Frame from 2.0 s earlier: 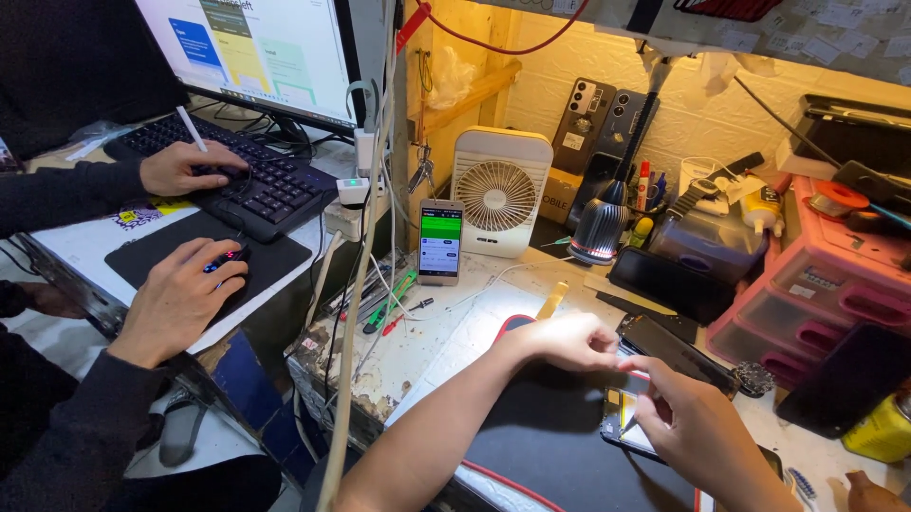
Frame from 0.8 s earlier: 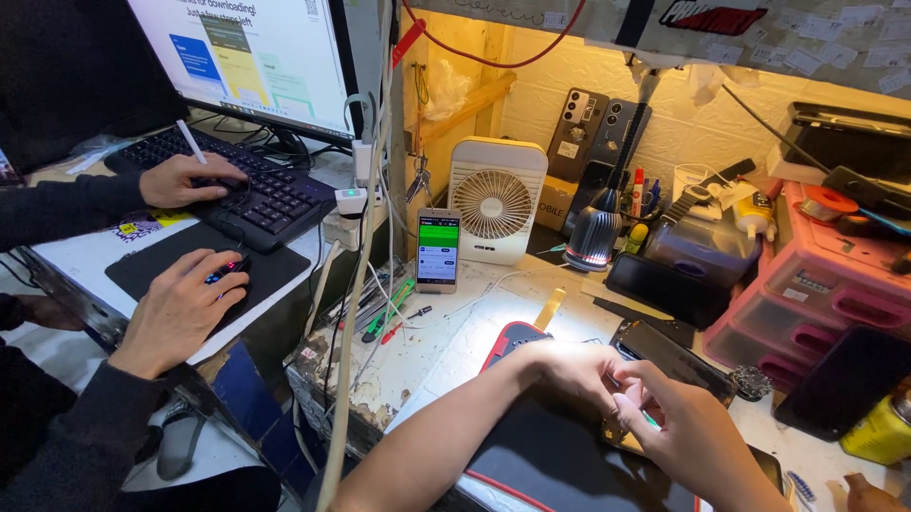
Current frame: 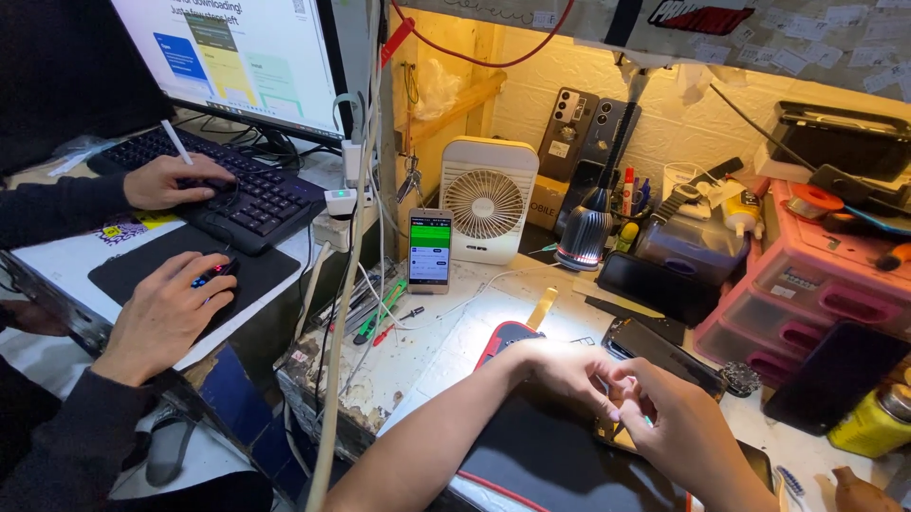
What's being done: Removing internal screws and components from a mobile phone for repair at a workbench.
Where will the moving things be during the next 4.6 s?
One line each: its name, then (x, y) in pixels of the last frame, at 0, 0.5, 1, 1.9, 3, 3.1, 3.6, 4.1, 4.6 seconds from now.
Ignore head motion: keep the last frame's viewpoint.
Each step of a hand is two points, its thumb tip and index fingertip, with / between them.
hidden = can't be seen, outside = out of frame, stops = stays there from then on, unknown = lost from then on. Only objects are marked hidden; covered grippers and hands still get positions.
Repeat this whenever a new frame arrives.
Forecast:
opened phone with exposed battery: (631, 427) (631, 427) (631, 427) (631, 427) (631, 427) (631, 427) (631, 427) (649, 431) (647, 429)
silver precision screwdriver: hidden (640, 384) (641, 402) (655, 377) (653, 377) (654, 376) (644, 399) (655, 403) (653, 399)
left hand: (615, 421)/(611, 418) (609, 414)/(618, 411) (609, 381)/(596, 389) (596, 381)/(584, 380) (567, 365)/(555, 366) (567, 366)/(555, 367) (594, 376)/(585, 384) (592, 438)/(606, 394) (597, 442)/(607, 390)
right hand: (630, 405)/(615, 385) (652, 373)/(651, 365) (650, 382)/(642, 367) (647, 381)/(643, 362) (642, 381)/(637, 360) (645, 379)/(640, 359) (650, 380)/(646, 361) (666, 381)/(658, 363) (665, 378)/(657, 362)

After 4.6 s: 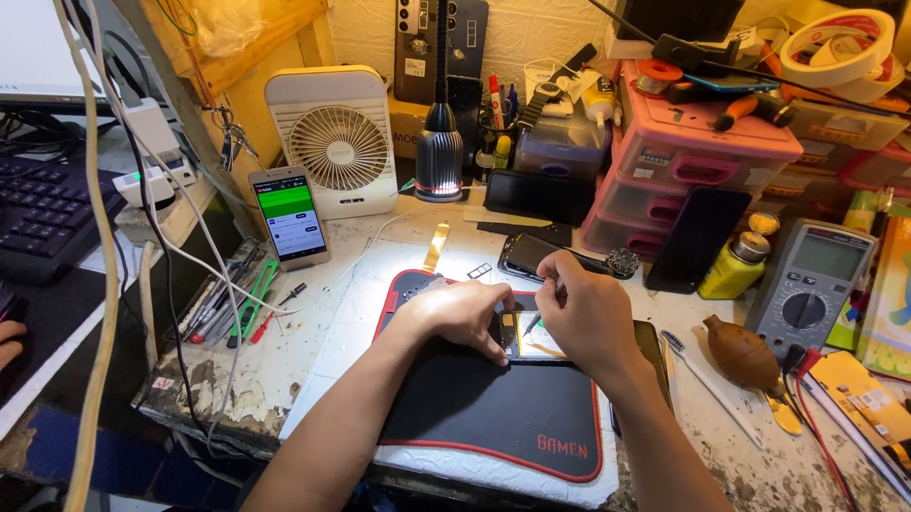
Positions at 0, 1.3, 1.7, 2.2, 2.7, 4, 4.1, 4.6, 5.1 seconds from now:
opened phone with exposed battery: (545, 337) (544, 347) (542, 346) (539, 347) (547, 311) (542, 327) (542, 328) (545, 330) (546, 289)
silver precision screwdriver: (544, 309) (492, 273) (456, 239) (443, 248) (443, 251) (448, 254) (449, 253) (449, 262) (447, 263)
left hand: (504, 364)/(507, 310) (482, 251)/(492, 243) (437, 251)/(431, 252) (410, 259)/(405, 258) (414, 263)/(406, 260) (425, 259)/(422, 254) stops
right hand: (551, 286)/(541, 272) (523, 297)/(521, 286) (519, 376)/(530, 314) (513, 343)/(516, 312) (537, 284)/(535, 268) (531, 305)/(522, 280) (530, 306)/(521, 281) (530, 308)/(524, 283) (565, 277)/(582, 245)

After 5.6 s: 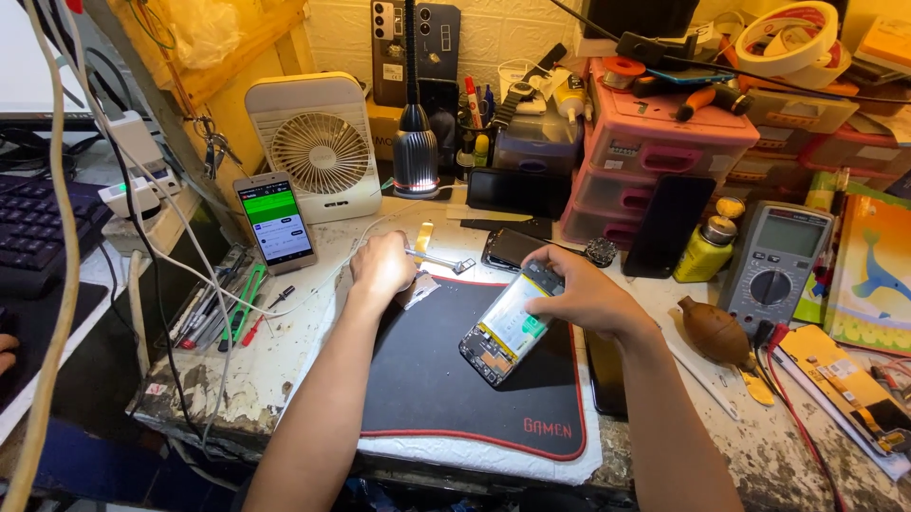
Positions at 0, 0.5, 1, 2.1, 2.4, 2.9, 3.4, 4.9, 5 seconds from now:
opened phone with exposed battery: (512, 321) (529, 357) stops
right hand: (528, 314)/(524, 270) (541, 339)/(571, 331) (543, 344)/(577, 330) (494, 328)/(494, 328) (498, 330)/(503, 330) (505, 327)/(515, 322) stops

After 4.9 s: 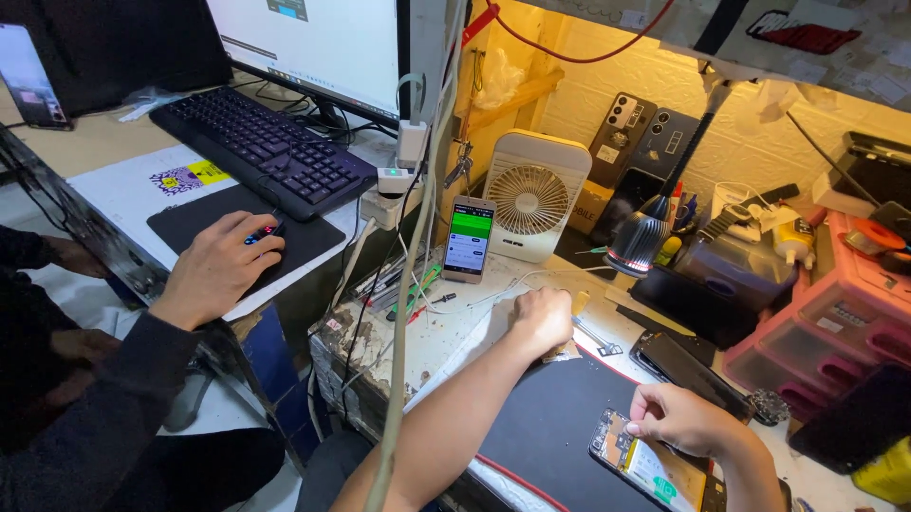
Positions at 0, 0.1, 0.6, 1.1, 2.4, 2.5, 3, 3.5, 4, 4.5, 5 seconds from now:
silver precision screwdriver: (588, 333) (589, 335) (588, 333) (584, 328) (594, 332) (593, 333) (593, 332) (660, 345) (673, 349) (689, 352) (655, 356)
left hand: (559, 322)/(559, 319) (559, 324)/(560, 318) (560, 322)/(561, 317) (563, 317)/(559, 310) (562, 323)/(565, 319) (563, 324)/(565, 318) (563, 323)/(564, 319) (634, 331)/(628, 326) (647, 347)/(649, 343) (635, 355)/(658, 328) (626, 331)/(616, 333)
right hand: (628, 427)/(640, 428) (629, 428)/(640, 432) (615, 438)/(637, 432) (633, 432)/(635, 427) (633, 432)/(638, 435) (632, 433)/(639, 433) (631, 435)/(641, 432) (662, 348)/(696, 324) (691, 341)/(705, 334) (673, 351)/(712, 325) (641, 371)/(656, 338)

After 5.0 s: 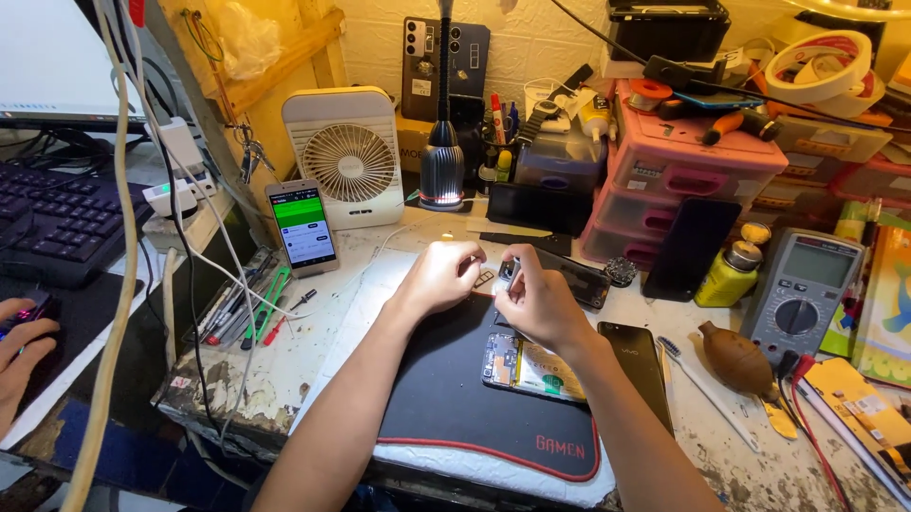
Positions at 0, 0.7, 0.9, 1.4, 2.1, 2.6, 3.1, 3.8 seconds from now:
silver precision screwdriver: (510, 277) (552, 254) (552, 254) (553, 243) (557, 243) (555, 248) (549, 263) (541, 262)
left hand: (481, 264)/(475, 268) (502, 290)/(506, 289) (503, 286)/(505, 288) (499, 261)/(502, 264) (497, 253)/(501, 253) (501, 290)/(505, 255) (444, 281)/(434, 281) (498, 299)/(499, 300)
right hand: (503, 295)/(504, 260) (543, 255)/(564, 227) (541, 254)/(566, 225) (540, 251)/(574, 217) (542, 245)/(577, 227) (542, 247)/(577, 222) (532, 271)/(547, 241) (526, 270)/(538, 239)

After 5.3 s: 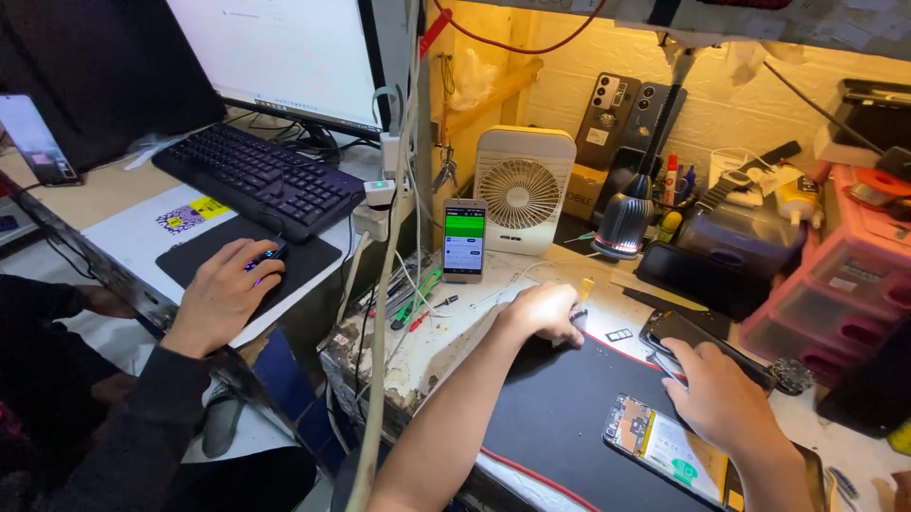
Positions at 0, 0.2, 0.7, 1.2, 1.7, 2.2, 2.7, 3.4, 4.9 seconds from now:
opened phone with exposed battery: (672, 451) (672, 454) (669, 436) (667, 390) (665, 376) (670, 357) (661, 353) (654, 353) (674, 358)
small black internal phone cover plate: (572, 320) (588, 297) (598, 287) (622, 322) (603, 311) hidden hidden hidden hidden
left hand: (582, 344)/(564, 325) (590, 310)/(584, 303) (600, 292)/(592, 300) (618, 314)/(615, 317) (607, 310)/(619, 290) (635, 332)/(639, 324) (639, 328)/(632, 326) (641, 331)/(631, 328) (647, 339)/(640, 331)
right hand: (670, 381)/(669, 350) (641, 414)/(665, 406) (632, 456)/(665, 415) (632, 409)/(666, 364) (644, 397)/(667, 349) (666, 341)/(687, 322) (659, 345)/(677, 318) (644, 355)/(666, 325) (656, 326)/(674, 319)

